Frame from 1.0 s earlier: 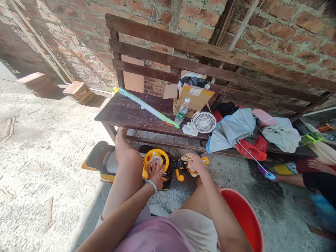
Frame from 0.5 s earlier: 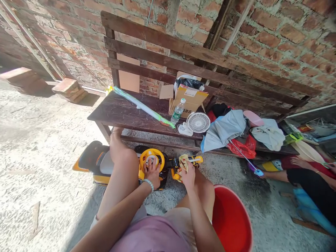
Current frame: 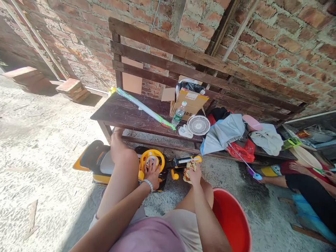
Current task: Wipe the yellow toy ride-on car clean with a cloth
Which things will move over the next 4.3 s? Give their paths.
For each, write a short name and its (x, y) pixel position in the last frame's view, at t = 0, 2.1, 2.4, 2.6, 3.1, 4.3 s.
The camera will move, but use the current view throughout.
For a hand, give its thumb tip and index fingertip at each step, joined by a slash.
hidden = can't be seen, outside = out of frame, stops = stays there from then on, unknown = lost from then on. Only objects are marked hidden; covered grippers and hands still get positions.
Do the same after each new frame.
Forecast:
yellow patterned cloth: hidden (185, 175) (191, 170) (186, 168) (198, 171) (192, 166)

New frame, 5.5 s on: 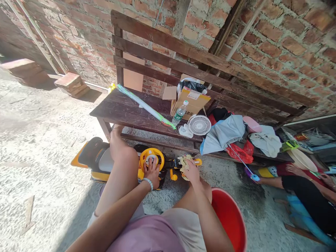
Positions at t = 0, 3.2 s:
right hand: (187, 169)/(185, 161) (181, 163)/(182, 159)

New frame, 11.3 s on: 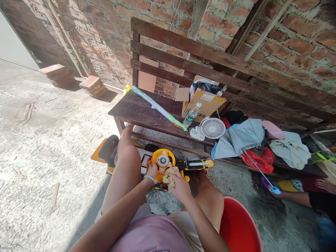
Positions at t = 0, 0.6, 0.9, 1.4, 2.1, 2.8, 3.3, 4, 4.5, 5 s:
yellow patterned cloth: (171, 176) (188, 166) (192, 164) (179, 178) (203, 168) (195, 168) (194, 167) (204, 167) (194, 168) (196, 167)
left hand: (160, 160)/(157, 158) (165, 174)/(167, 161) stops
right hand: (174, 185)/(170, 176) (190, 159)/(190, 157) (193, 160)/(193, 156) (183, 172)/(182, 166) (203, 165)/(202, 160) (195, 166)/(193, 161) (194, 166)/(192, 162) (203, 164)/(203, 162) (192, 164)/(191, 162) (195, 165)/(194, 163)

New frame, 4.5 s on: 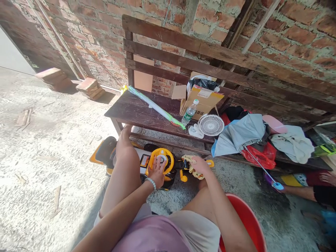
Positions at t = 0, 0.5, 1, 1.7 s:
right hand: (191, 162)/(190, 160) (194, 164)/(194, 161) (195, 165)/(196, 160) (189, 169)/(188, 163)

